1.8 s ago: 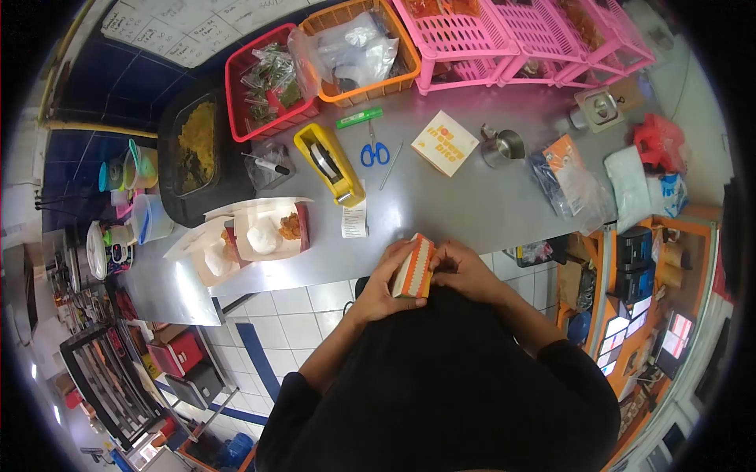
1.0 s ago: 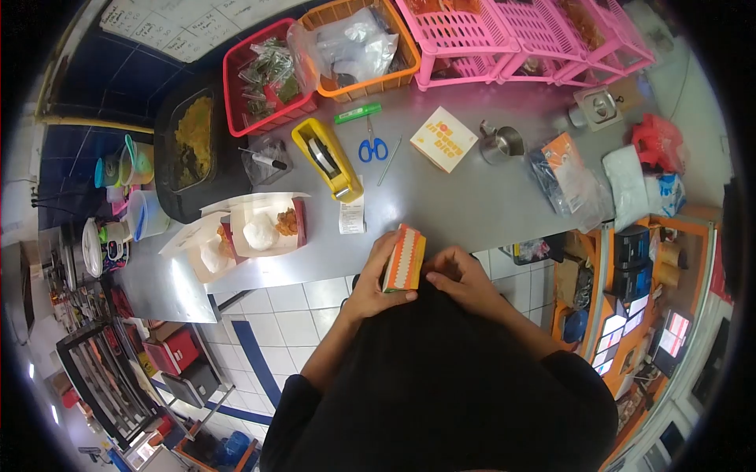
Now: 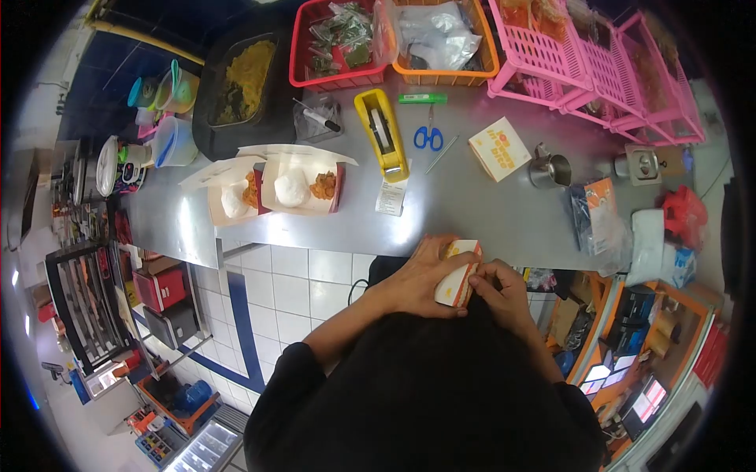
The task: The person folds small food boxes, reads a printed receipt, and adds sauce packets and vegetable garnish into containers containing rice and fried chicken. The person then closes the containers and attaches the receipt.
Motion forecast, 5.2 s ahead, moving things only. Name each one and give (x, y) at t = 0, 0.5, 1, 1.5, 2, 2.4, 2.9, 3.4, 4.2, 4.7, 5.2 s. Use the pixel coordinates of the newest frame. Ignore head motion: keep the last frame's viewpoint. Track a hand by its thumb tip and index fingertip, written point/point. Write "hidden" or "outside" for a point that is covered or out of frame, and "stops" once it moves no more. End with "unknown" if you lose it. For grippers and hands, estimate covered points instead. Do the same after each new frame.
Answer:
small white and orange food box: (457, 274) (458, 274) (461, 252) (469, 236) (460, 203) (459, 200) (448, 190) (447, 191) (442, 205) (445, 216) (453, 208)
red sauce packet: hidden hidden hidden hidden hidden (558, 11) (547, 9) (557, 18) (446, 199) hidden hidden
left hand: (459, 315)/(478, 259) (459, 313)/(476, 259) (465, 293)/(481, 236) (473, 269)/(477, 206) (435, 197)/(418, 169) (437, 205)/(400, 166) (421, 195)/(398, 177) (422, 188)/(401, 174) (425, 191)/(408, 172) (404, 222)/(419, 207) (452, 241)/(448, 197)
right hand: (472, 279)/(477, 281) (466, 287)/(473, 282) (486, 241)/(472, 240) (493, 226)/(471, 220) (514, 207)/(519, 196) (569, 30)/(568, 28) (558, 13)/(559, 13) (558, 0)/(562, 4) (469, 191)/(482, 174) (483, 222)/(471, 206) (461, 228)/(464, 204)

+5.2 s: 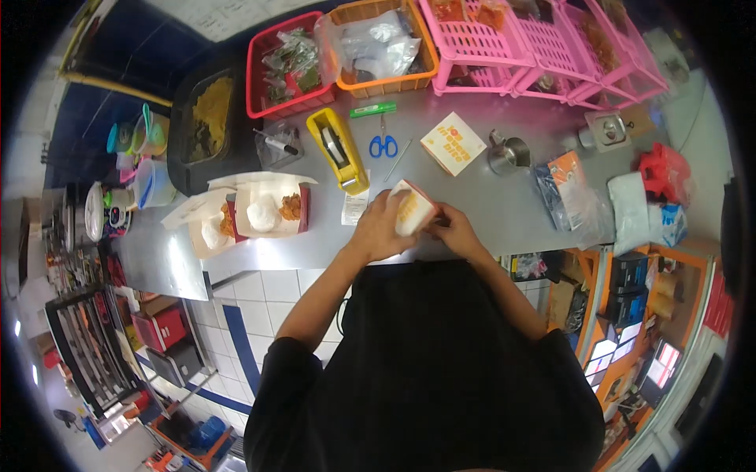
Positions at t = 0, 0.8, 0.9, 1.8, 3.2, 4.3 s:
small white and orange food box: (412, 209) (417, 194) (411, 193) (451, 182) (455, 186) (452, 150)
left hand: (415, 241)/(404, 199) (428, 207)/(402, 170) (421, 205)/(394, 166) (437, 211)/(433, 206) (342, 184)/(351, 179) (369, 236)/(361, 247)
right hand: (426, 227)/(425, 204) (423, 228)/(428, 200) (432, 227)/(437, 194) (480, 179)/(459, 171) (481, 182)/(467, 174) (474, 150)/(467, 141)

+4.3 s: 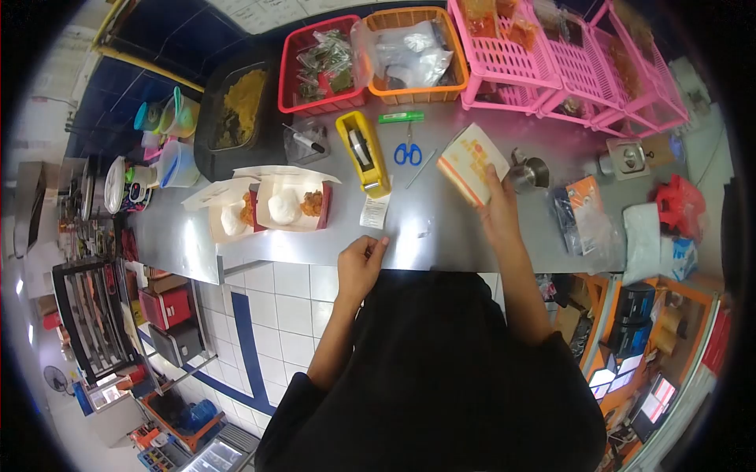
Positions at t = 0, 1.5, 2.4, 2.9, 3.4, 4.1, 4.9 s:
printed paper receipt: (374, 212) (364, 226) (380, 220) (376, 223) (378, 221) (374, 210) (374, 210)
orange sauce packet: hidden hidden hidden hidden hidden (485, 235) (448, 264)
orange sauce packet: hidden hidden hidden hidden hidden (473, 233) (418, 227)
left hand: (386, 239)/(377, 249) (363, 246)/(353, 244) (371, 254)/(371, 219) (372, 258)/(371, 221) (379, 254)/(371, 220) (460, 232)/(471, 221) (445, 254)/(445, 254)
right hand: (495, 166)/(489, 156) (378, 246)/(380, 222) (407, 257)/(400, 231) (645, 110)/(645, 110) (641, 108)/(647, 108) (503, 223)/(488, 222) (456, 262)/(455, 249)

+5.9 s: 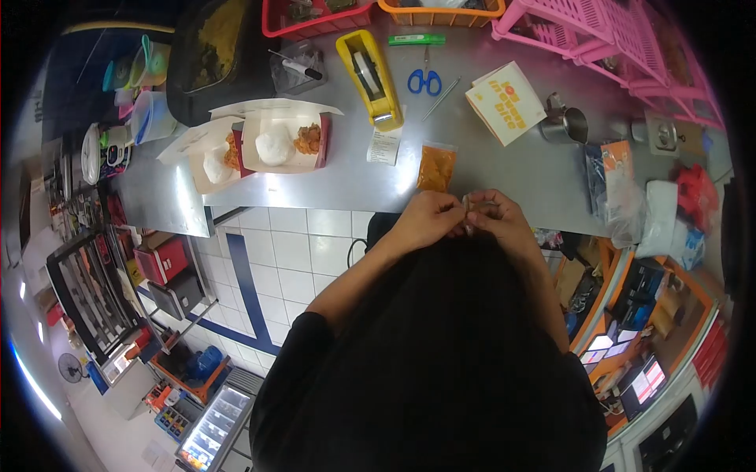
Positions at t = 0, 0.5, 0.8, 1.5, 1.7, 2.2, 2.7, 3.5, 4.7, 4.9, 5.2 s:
orange sauce packet: (465, 217) (504, 275) (494, 393) (508, 382) (501, 326) (429, 264) (346, 235) (256, 126) (277, 124) stops
orange sauce packet: (437, 168) (437, 168) (437, 168) (437, 168) (437, 168) (437, 168) (437, 168) (435, 168) (431, 197) (426, 201) (427, 203)
left hand: (466, 211)/(463, 221) (489, 307)/(481, 300) outside outside/(536, 434) (500, 375)/(516, 301) (394, 257)/(391, 257) (284, 232)/(282, 225) (223, 135)/(226, 127) (426, 205)/(420, 211) (424, 207)/(426, 220) (411, 212)/(398, 218)
right hand: (472, 217)/(472, 199) (589, 269)/(602, 264) (555, 468)/(562, 471) (593, 350)/(636, 303) (562, 331)/(601, 272) (431, 253)/(425, 213) (297, 235)/(292, 193) (440, 164)/(453, 140) (425, 216)/(441, 197) (428, 218)/(443, 203) (447, 216)/(475, 208)

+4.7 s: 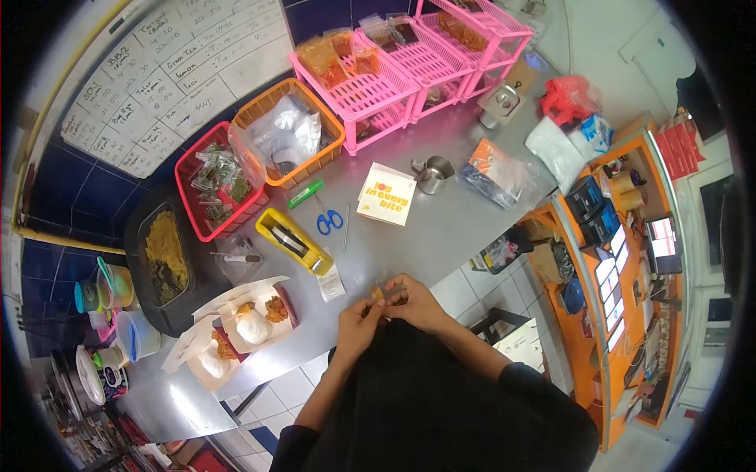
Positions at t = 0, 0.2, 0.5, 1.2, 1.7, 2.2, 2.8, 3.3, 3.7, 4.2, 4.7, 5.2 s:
orange sauce packet: (383, 295) (379, 300) (375, 298) (405, 413) (372, 347) (271, 372) (205, 383) (199, 365) (195, 354) stops
clear bag of green garnish: hidden hidden hidden hidden hidden hidden hidden (243, 198) (247, 202) (219, 250) (236, 318) (236, 318)
clear bag of green garnish: hidden hidden hidden hidden hidden hidden hidden hidden (249, 201) (228, 244) (239, 361) (193, 356)
left hand: (379, 301)/(380, 308) (376, 301)/(385, 309) (364, 306)/(360, 315) outside/(360, 437) (338, 361)/(334, 357) (242, 389)/(238, 386) (169, 378)/(175, 378) (177, 384)/(182, 381) (180, 381)/(184, 377) (194, 382)/(197, 377) (216, 379)/(212, 371) (182, 363)/(176, 358)
right hand: (384, 308)/(386, 289) (385, 307)/(388, 291) (387, 293)/(398, 276) (397, 382)/(404, 321) (353, 353)/(335, 319) (247, 383)/(222, 364) (216, 323)/(201, 309) (237, 207)/(238, 193) (236, 213)/(244, 200) (202, 267)/(202, 259) (222, 365)/(216, 357) (291, 335)/(290, 320)

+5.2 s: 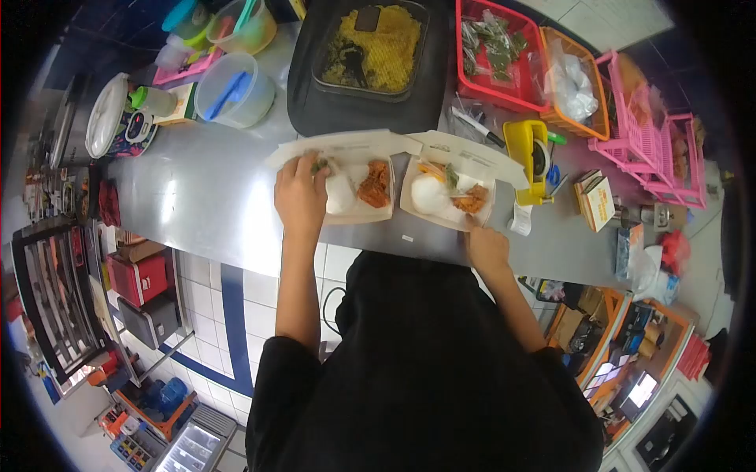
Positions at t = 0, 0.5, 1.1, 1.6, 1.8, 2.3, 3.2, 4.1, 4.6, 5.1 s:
paper container of rice and fried chicken: (448, 194) (448, 194) (448, 194) (447, 194) (447, 195) (458, 200) (490, 214) (472, 219) stops
left hand: (321, 168)/(315, 156) (395, 222)/(392, 218) (422, 228)/(419, 223) (432, 249)/(424, 245) (431, 245)/(425, 243) (419, 223)/(412, 229) (440, 211)/(455, 182) (434, 195)/(435, 200) (436, 197)/(433, 211) (443, 198)/(437, 195)
right hand: (464, 232)/(469, 216) (471, 231)/(474, 226) (501, 331)/(504, 318) (467, 217)/(478, 216) (470, 221)/(479, 219) (481, 225)/(486, 224) (510, 247)/(515, 217) (504, 225)/(500, 212) (508, 216)/(497, 213) (505, 216)/(498, 210)

